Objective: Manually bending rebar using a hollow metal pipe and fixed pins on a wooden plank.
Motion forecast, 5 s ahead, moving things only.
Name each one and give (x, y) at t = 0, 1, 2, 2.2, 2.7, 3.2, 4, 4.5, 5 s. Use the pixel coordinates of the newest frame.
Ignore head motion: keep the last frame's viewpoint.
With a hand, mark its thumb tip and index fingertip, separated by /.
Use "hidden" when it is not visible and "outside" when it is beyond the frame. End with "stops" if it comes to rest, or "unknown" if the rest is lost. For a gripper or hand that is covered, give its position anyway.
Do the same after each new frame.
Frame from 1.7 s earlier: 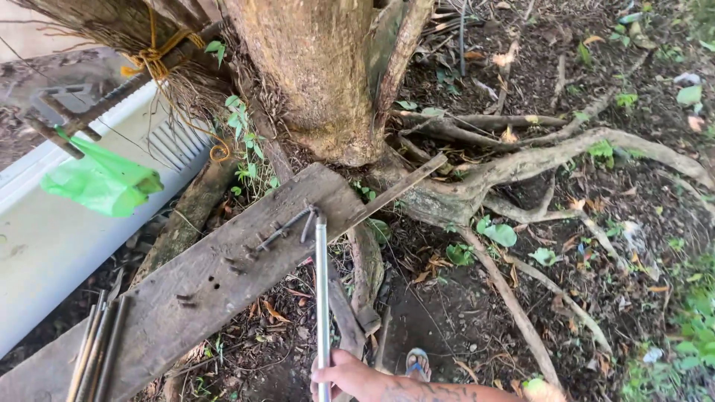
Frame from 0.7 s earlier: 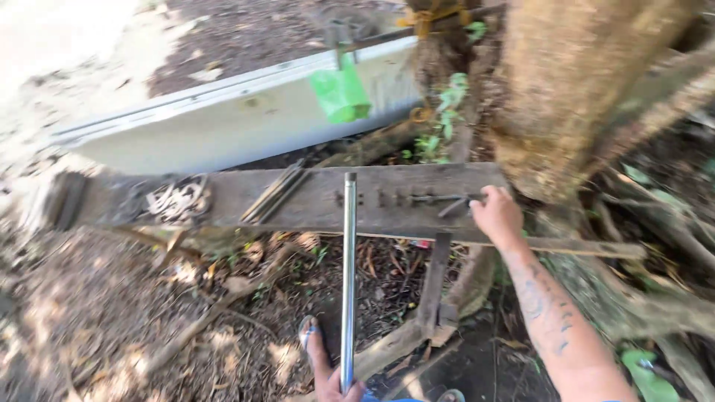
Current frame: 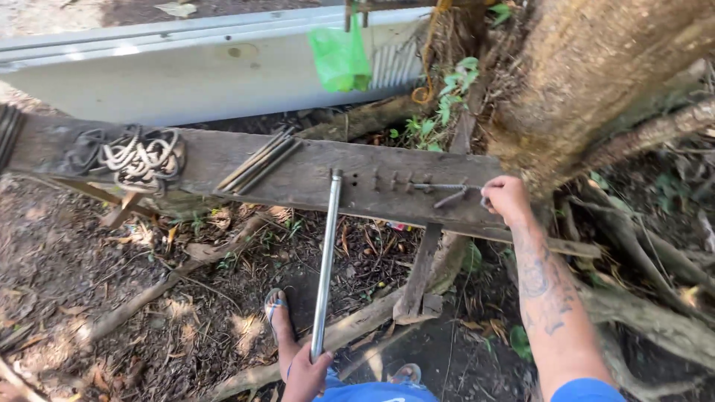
hollow silver metal pipe: (326, 268) (310, 270) (366, 253) (368, 256) (390, 256) (418, 267) (491, 302) (545, 303) (562, 262)
bent rebar piece: (449, 189) (476, 193) (439, 186) (439, 188) (444, 192) (448, 199) stops
left hand: (330, 355)/(324, 357) (319, 354)/(312, 354) (343, 349)/(340, 346) (342, 354)/(339, 356) (353, 345)/(349, 349) (370, 356)/(373, 356) (421, 210)/(427, 203) (424, 196)/(427, 191) (424, 199)/(427, 194)
right hand: (484, 189)/(484, 189) (432, 172)/(434, 169) (465, 186)/(465, 180) (463, 196)/(464, 189) (470, 198)/(470, 193) (406, 318)/(396, 297) (485, 345)/(490, 360) (545, 315)/(550, 309) (566, 275)/(571, 263)

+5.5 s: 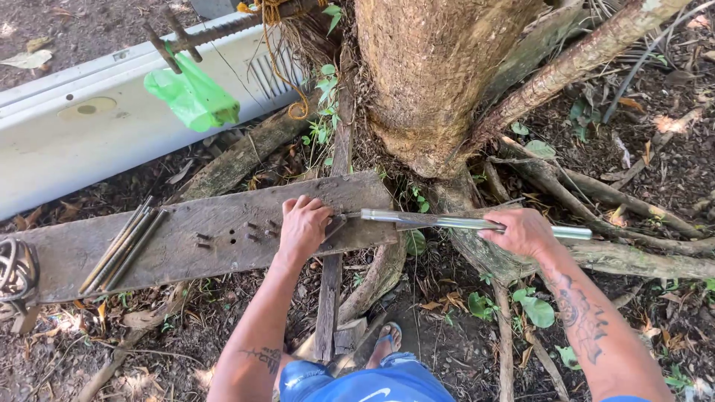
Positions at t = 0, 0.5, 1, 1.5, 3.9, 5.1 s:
hollow silver metal pipe: (475, 224) (464, 227) (457, 226) (456, 239) (386, 324) (396, 336)
left hand: (327, 217)/(330, 213) (327, 222)/(327, 215) (496, 260)/(508, 241) (531, 266)/(532, 255) outside outside
right hand: (481, 235)/(489, 231) (472, 240)/(476, 226) (536, 239)/(544, 239) (544, 265)/(550, 261) unknown

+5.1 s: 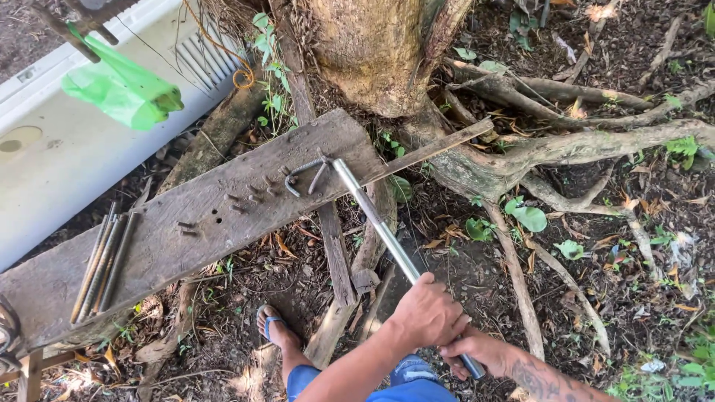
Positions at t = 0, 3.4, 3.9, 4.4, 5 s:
hollow silver metal pipe: (407, 266) hidden (317, 260) (313, 279) (287, 288)

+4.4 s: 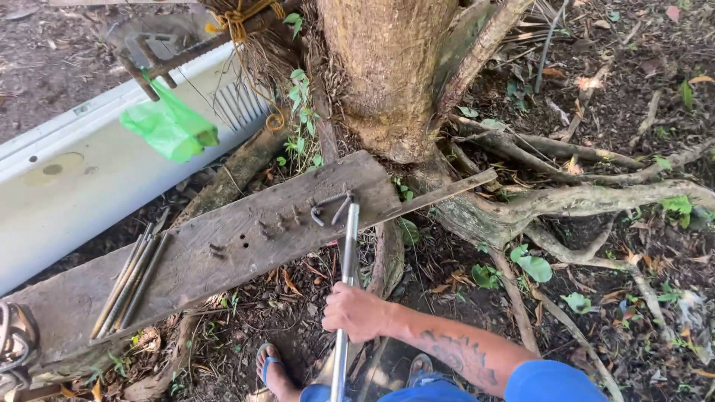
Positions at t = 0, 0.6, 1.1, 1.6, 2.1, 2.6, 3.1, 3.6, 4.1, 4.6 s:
hollow silver metal pipe: (345, 307) (309, 319) (326, 319) (327, 306) (332, 306) (337, 306) (344, 282) (342, 300) (336, 285) (322, 300)
right hand: (346, 326)/(346, 327) (313, 317)/(308, 321) (326, 298)/(329, 281) (325, 291)/(327, 281) (331, 291)/(332, 295) (330, 283)/(337, 294) (335, 299)/(338, 309) (334, 316)/(339, 329) (331, 291)/(333, 303) (347, 279)/(349, 284)

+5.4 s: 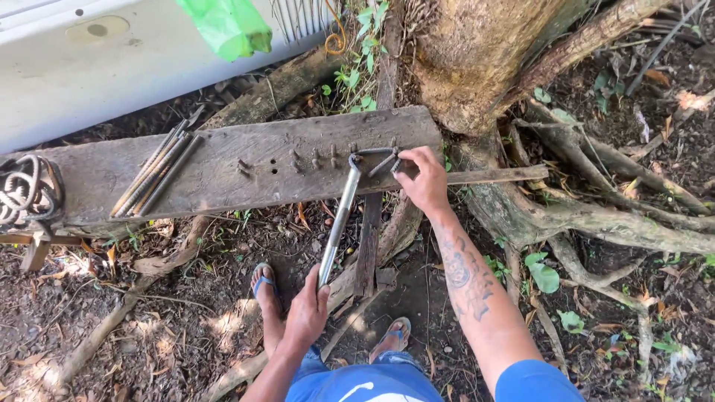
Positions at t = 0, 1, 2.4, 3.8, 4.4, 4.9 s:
hollow silver metal pipe: (336, 232) (455, 268) (424, 266) (376, 263) (381, 296) (399, 212)
bent rebar piece: (374, 154) (354, 161) stops
left hand: (326, 288)/(316, 266) (403, 220)/(402, 212) (383, 201)/(379, 193) (408, 282)/(402, 288) (400, 313)/(401, 321) (393, 302)/(378, 285)
right hand: (397, 174)/(402, 156) (469, 191)/(450, 196) outside (417, 355)/(422, 334) (446, 292)/(434, 294) (448, 246)/(437, 246)

